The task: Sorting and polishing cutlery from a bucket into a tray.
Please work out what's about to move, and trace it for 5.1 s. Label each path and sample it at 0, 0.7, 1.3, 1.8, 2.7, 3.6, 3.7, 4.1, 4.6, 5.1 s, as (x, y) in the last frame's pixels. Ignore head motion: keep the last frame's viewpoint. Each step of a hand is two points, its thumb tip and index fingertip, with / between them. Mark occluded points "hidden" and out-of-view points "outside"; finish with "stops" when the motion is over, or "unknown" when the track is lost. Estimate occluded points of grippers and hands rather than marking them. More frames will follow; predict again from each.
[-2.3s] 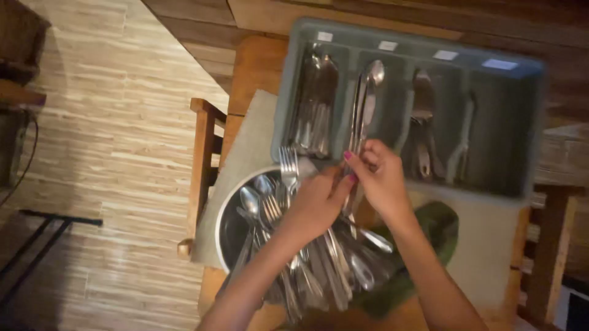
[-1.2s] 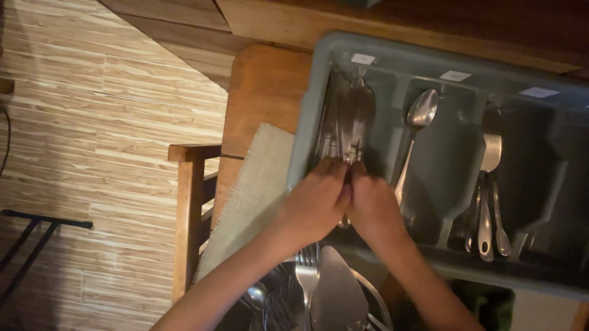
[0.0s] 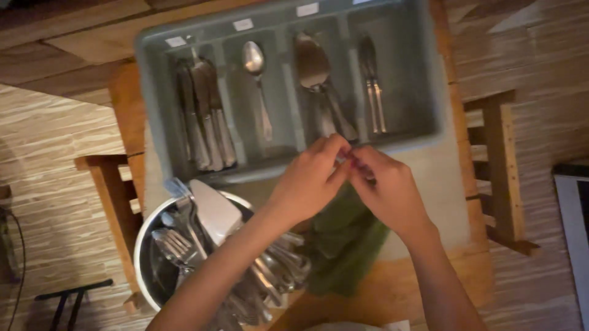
pair of steel table knives: (373, 85) (368, 99) (358, 107) (357, 115) (331, 211) (349, 249) (349, 251) (350, 274) (340, 275) (345, 271)
green polishing cloth: (342, 239) (342, 239) (342, 239) (342, 239) (342, 239) (347, 277) (352, 284) (355, 284) (337, 283) (339, 294)
left hand: (345, 164)/(344, 149) (376, 132)/(373, 113) (375, 131)/(371, 110) (370, 135)/(369, 125) (341, 231)/(344, 231) (351, 272)/(355, 272) (351, 275)/(355, 277) (353, 299)/(355, 302) (336, 293)/(349, 298) (337, 288)/(350, 294)
right hand: (351, 170)/(354, 158) (375, 143)/(378, 119) (363, 151)/(362, 144) (356, 144)/(353, 138) (372, 246)/(372, 237) (380, 289)/(380, 266) (367, 293)/(386, 269) (385, 267)/(385, 261) (362, 287)/(354, 278) (363, 290)/(361, 280)

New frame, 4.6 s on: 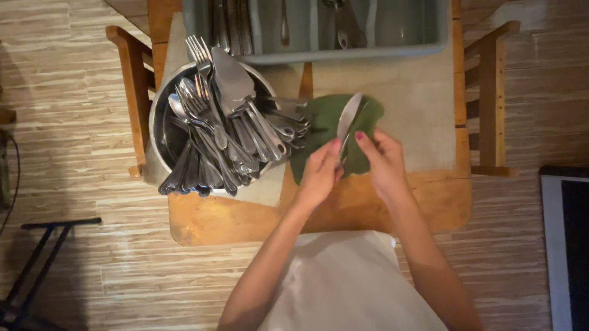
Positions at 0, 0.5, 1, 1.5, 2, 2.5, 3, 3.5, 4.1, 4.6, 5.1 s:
pair of steel table knives: (340, 145) (345, 147) (336, 149) (339, 143) (352, 142) (348, 134) (339, 130) (353, 127) (370, 107) (390, 113) (401, 106)
green polishing cloth: (339, 131) (341, 134) (347, 133) (346, 138) (365, 118) (378, 113) (360, 112) (369, 108) stops
left hand: (336, 144)/(347, 155) (337, 147)/(347, 157) (338, 147)/(343, 144) (339, 144)/(342, 151) (359, 144)/(361, 152) (352, 131)/(358, 142) (345, 129)/(349, 135) (358, 127)/(367, 132) (372, 105)/(383, 106) (392, 122)/(402, 123) (404, 115)/(412, 115)
right hand: (361, 136)/(354, 133) (362, 133)/(361, 125) (364, 132)/(371, 135) (356, 131)/(357, 126) (390, 97)/(390, 91) (405, 109)/(406, 97) (356, 141)/(354, 131) (374, 144)/(374, 152) (372, 142)/(368, 133) (394, 131)/(390, 122) (406, 123)/(403, 111)

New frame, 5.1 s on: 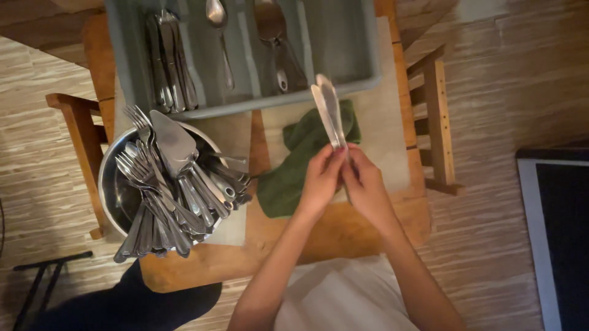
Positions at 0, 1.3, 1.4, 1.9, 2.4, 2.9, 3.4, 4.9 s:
pair of steel table knives: (339, 143) (205, 104) (195, 99) (180, 69) (178, 66) hidden hidden hidden
left hand: (343, 152)/(352, 149) (201, 119)/(197, 105) (183, 111)/(185, 102) (167, 75)/(168, 71) (172, 78)/(170, 69) (174, 109)/(178, 103) (229, 161)/(230, 156) (179, 207)/(171, 204)
right hand: (343, 162)/(341, 148) (214, 120)/(218, 111) (209, 113)/(221, 109) (201, 93)/(207, 89) (198, 101)/(200, 94) (192, 124)/(194, 114) (237, 165)/(238, 156) (174, 214)/(165, 203)

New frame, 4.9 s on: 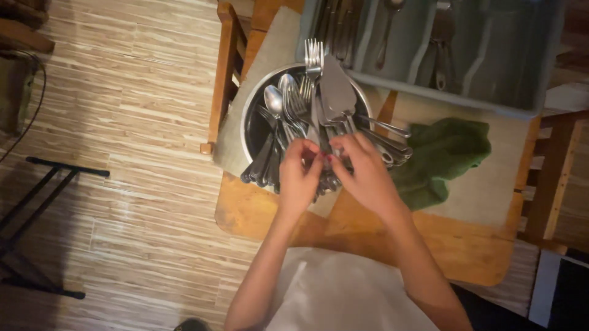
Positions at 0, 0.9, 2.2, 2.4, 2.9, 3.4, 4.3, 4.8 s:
bunch of steel forks: (315, 101) (315, 101) (317, 136) (314, 136) (314, 146) (316, 148) (317, 109) (317, 109)
left hand: (320, 156)/(314, 150) (311, 158)/(309, 142) (310, 162)/(300, 159) (309, 161)/(299, 161) (308, 161)/(309, 165) (314, 162)/(318, 165) (344, 148)/(341, 153) (446, 133)/(439, 128)
right hand: (333, 159)/(332, 145) (327, 157)/(326, 144) (317, 162)/(322, 156) (318, 163)/(322, 157) (319, 164)/(327, 159) (323, 165)/(325, 162) (347, 154)/(348, 143) (448, 137)/(451, 122)

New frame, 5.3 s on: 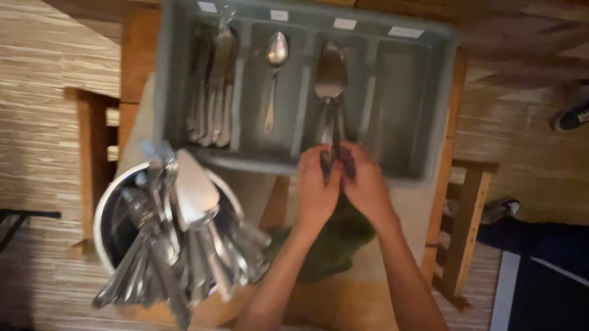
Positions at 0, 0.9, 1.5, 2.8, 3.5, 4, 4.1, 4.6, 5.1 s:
bunch of steel cake servers: (330, 103) (337, 107) (400, 112) (401, 108) (356, 142) stops
bunch of steel forks: (168, 207) (168, 207) (168, 207) (168, 207) (168, 207) (168, 207) (168, 207) (168, 207) (152, 226)
left hand: (336, 162)/(325, 147) (337, 141)/(332, 130) (391, 156)/(385, 141) (384, 163)/(382, 155) (301, 237)/(305, 228) (210, 265)/(214, 258) (194, 263)/(202, 255) (150, 243)/(156, 237) (151, 247)/(172, 262)
right hand: (342, 165)/(343, 144) (337, 140)/(339, 139) (388, 153)/(391, 146) (388, 168)/(394, 144) (304, 244)/(299, 228) (204, 283)/(194, 268) (187, 282)/(175, 266) (176, 233)/(185, 230) (135, 241)/(151, 248)

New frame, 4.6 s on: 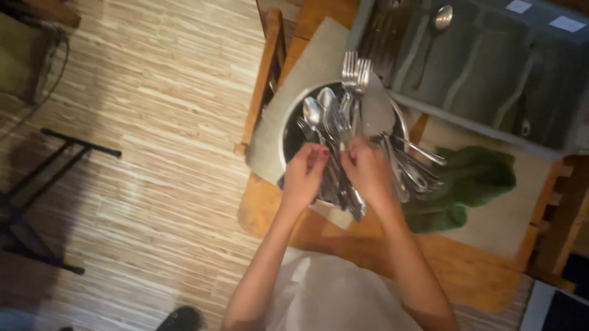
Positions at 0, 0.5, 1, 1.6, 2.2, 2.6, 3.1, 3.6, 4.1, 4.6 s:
bunch of steel forks: (346, 129) (348, 132) (332, 135) (355, 124) (324, 135) (338, 135) (337, 134) (353, 137) (385, 155) (440, 182)
left hand: (325, 153)/(325, 151) (342, 150)/(351, 169) (330, 144)/(340, 141) (343, 138)/(347, 139) (329, 135)/(335, 146) (336, 139)/(349, 147) (336, 138)/(346, 145) (343, 143)/(362, 144) (375, 160)/(383, 167) (433, 183)/(444, 188)
right hand: (343, 152)/(351, 151) (344, 136)/(352, 146) (349, 130)/(366, 124) (362, 141)/(363, 137) (359, 144)/(362, 138) (358, 141)/(365, 141) (374, 130)/(379, 132) (375, 138)/(387, 102) (399, 155)/(421, 120) (464, 190)/(475, 166)

